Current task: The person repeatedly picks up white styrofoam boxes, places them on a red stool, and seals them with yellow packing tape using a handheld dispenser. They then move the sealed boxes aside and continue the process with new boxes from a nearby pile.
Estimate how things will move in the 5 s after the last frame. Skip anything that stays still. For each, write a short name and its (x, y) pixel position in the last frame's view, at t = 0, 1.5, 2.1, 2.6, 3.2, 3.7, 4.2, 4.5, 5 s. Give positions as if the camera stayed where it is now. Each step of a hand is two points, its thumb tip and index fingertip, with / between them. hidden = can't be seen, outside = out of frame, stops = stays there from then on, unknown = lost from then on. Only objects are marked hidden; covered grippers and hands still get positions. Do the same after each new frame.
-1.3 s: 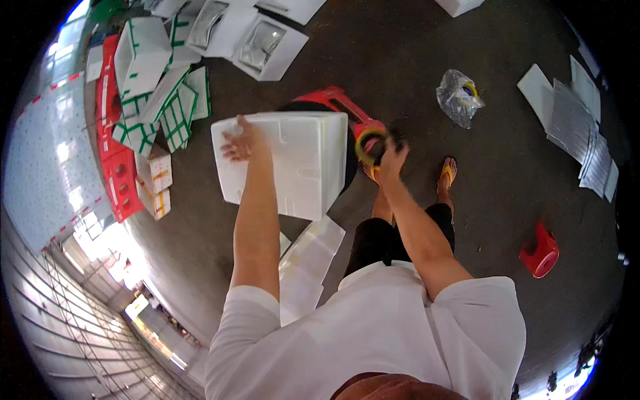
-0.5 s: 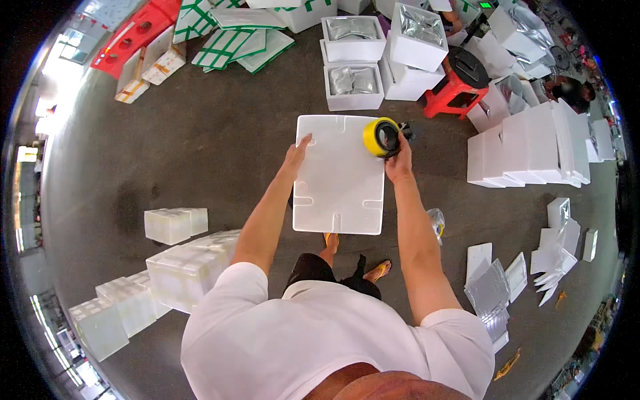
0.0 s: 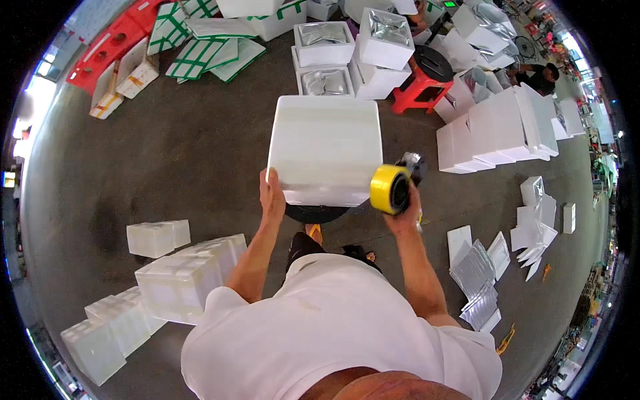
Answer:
closed white styrofoam box: (325, 150) (346, 176) (350, 171) (332, 185) (355, 190) (331, 165) (353, 179) (316, 164) (304, 168)
yellow tape dispenser: (393, 187) (380, 208) (364, 192) (357, 200) (364, 198) (360, 219) (350, 185) (342, 237) (358, 194)
left hand: (270, 171)/(274, 167) (351, 177)/(373, 160) (351, 175)/(370, 159) (349, 141)/(346, 121) (378, 142)/(377, 121) (342, 205)/(348, 179) (363, 151)/(373, 134) (334, 114)/(331, 97) (320, 102)/(300, 87)
right hand: (412, 182)/(398, 174) (387, 195)/(386, 185) (362, 181)/(357, 171) (357, 189)/(355, 177) (366, 186)/(367, 174) (361, 210)/(358, 195) (354, 178)/(356, 168) (343, 229)/(345, 215) (370, 193)/(371, 193)

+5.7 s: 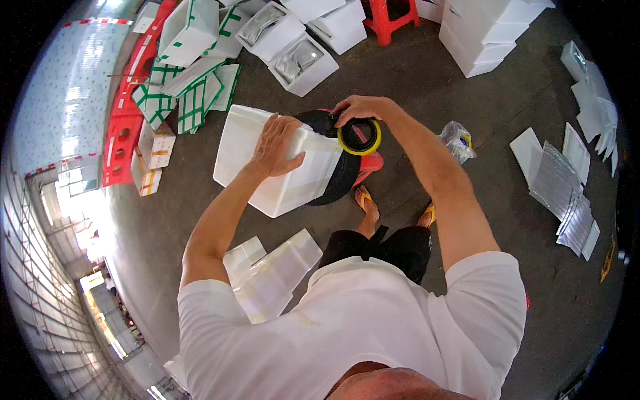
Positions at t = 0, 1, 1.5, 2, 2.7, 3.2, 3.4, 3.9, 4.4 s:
closed white styrofoam box: (275, 160) (282, 161) (293, 148) (278, 145) (272, 156) (273, 146) (272, 152) (280, 158) (292, 175)
yellow tape dispenser: (358, 133) (364, 203) (350, 126) (352, 213) (322, 175) (280, 92) (264, 113) (334, 158) (413, 180)
left hand: (301, 150)/(300, 122) (277, 102)/(261, 98) (316, 194)/(321, 167) (280, 91)/(273, 90) (244, 94)/(239, 97) (224, 160)/(242, 155) (227, 156)/(247, 152) (279, 203)/(274, 199) (333, 200)/(317, 162)
right hand: (339, 119)/(336, 111) (354, 194)/(350, 174) (341, 113)/(339, 103) (342, 200)/(343, 181) (332, 162)/(351, 154) (288, 76)/(280, 81) (260, 96)/(260, 100) (342, 137)/(327, 143) (422, 166)/(415, 165)

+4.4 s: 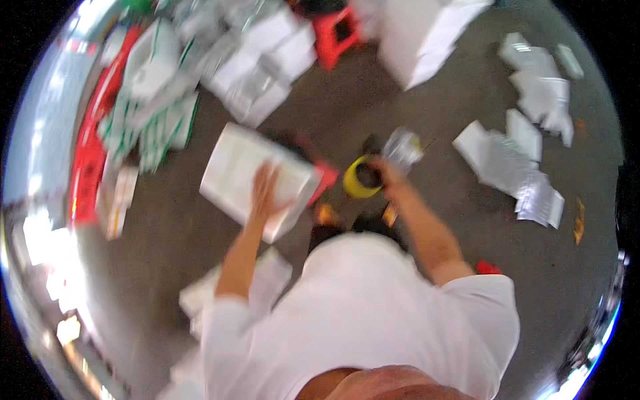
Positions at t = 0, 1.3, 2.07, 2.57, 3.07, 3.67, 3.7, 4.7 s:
closed white styrofoam box: (258, 180) (273, 153) (250, 172) (261, 156) (269, 170) (262, 175) (263, 178) (264, 163)
yellow tape dispenser: (364, 174) (341, 190) (322, 174) (328, 175) (311, 156) (328, 209) (332, 215) (348, 171)
left hand: (296, 200)/(279, 166) (278, 119)/(259, 107) (228, 122)/(209, 119) (269, 135)/(259, 112) (268, 134)/(257, 113) (236, 130)/(215, 130) (236, 131)/(214, 132) (301, 149)/(282, 125)
right hand: (370, 161)/(364, 161) (336, 183)/(330, 171) (316, 167)/(313, 156) (321, 167)/(315, 154) (311, 153)/(310, 141) (332, 203)/(327, 190) (332, 206)/(328, 193) (337, 165)/(328, 154)

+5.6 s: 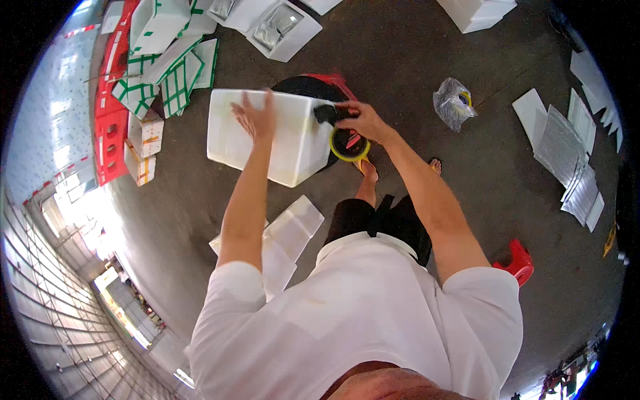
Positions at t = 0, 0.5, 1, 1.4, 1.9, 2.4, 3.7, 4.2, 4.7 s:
closed white styrofoam box: (270, 135) (272, 135) (281, 135) (291, 138) (280, 132) (293, 124) (230, 292) (233, 299) (232, 289)
yellow tape dispenser: (347, 139) (358, 148) (374, 184) (367, 205) (359, 151) (355, 92) (213, 309) (217, 288) (458, 243)
left hand: (272, 93)/(241, 93) (314, 113)/(288, 89) (293, 108)/(261, 98) (279, 94)/(249, 100) (264, 94)/(242, 110) (232, 143)/(241, 143) (223, 313)/(221, 313) (228, 303)/(230, 300) (305, 249)/(310, 252)
right hand: (338, 126)/(334, 106) (347, 139)/(341, 120) (364, 173)/(357, 155) (357, 209)/(345, 191) (369, 141)/(385, 140) (355, 76)/(351, 74) (203, 306)/(205, 304) (207, 283)/(210, 282) (466, 236)/(468, 241)

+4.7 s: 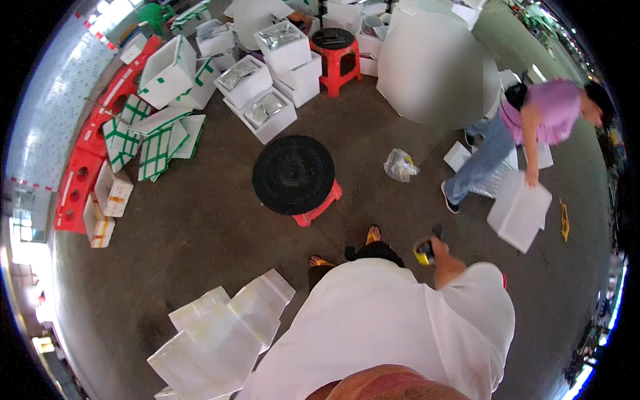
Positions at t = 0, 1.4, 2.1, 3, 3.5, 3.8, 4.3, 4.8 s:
yellow tape dispenser: (427, 250) (413, 118) (386, 88) (287, 33) (277, 48) (280, 44) (320, 35) (366, 45)
open styrofoam box with foil liner: (283, 45) (283, 45) (283, 45) (266, 41) (267, 47) (269, 45) (304, 33) (341, 42)
left hand: (287, 303)/(293, 306) (287, 105)/(287, 108) (271, 115)/(271, 118) (251, 64)/(247, 68) (250, 65)/(249, 67) (253, 65)/(251, 69) (285, 54)/(281, 59) (324, 58)/(321, 64)
right hand: (431, 238)/(434, 245) (417, 108)/(425, 119) (389, 78)/(394, 88) (290, 26)/(287, 32) (276, 40)/(281, 48) (279, 38)/(280, 45) (321, 28)/(319, 35) (366, 37)/(362, 42)

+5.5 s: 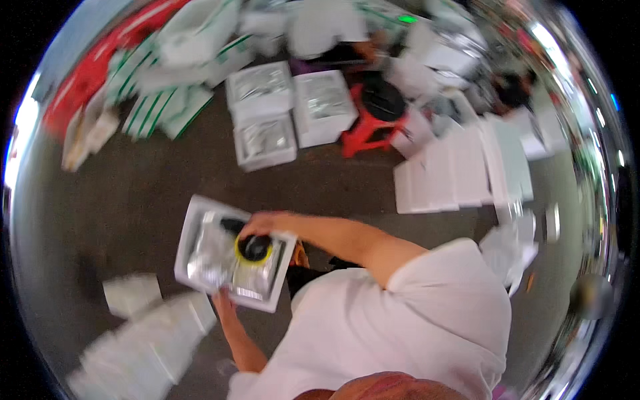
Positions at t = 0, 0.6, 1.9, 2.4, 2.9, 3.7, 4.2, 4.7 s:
yellow tape dispenser: (252, 246) (352, 226) (416, 293) (380, 352) (426, 335) (391, 315) (394, 346) (372, 315)
open styrofoam box with foil liner: (235, 253) (229, 256) hidden hidden (251, 282) (226, 275) stops
white styrofoam lid: (512, 160) (512, 160) (512, 168) (495, 177) (407, 272) (369, 268) (388, 299) (338, 265)
left hand: (221, 284)/(225, 282) (214, 281)/(215, 281) (510, 170)/(499, 174) (487, 173)/(480, 170) (384, 262)/(380, 253) (238, 280)/(217, 265) (248, 247)/(225, 222) (212, 249)/(200, 240)
right hand: (242, 238)/(247, 237) (360, 214)/(353, 214) (425, 292)/(430, 294) (384, 348)/(381, 350) (436, 336)/(431, 328) (407, 316)/(399, 303) (406, 352)/(404, 338) (385, 314)/(381, 302)

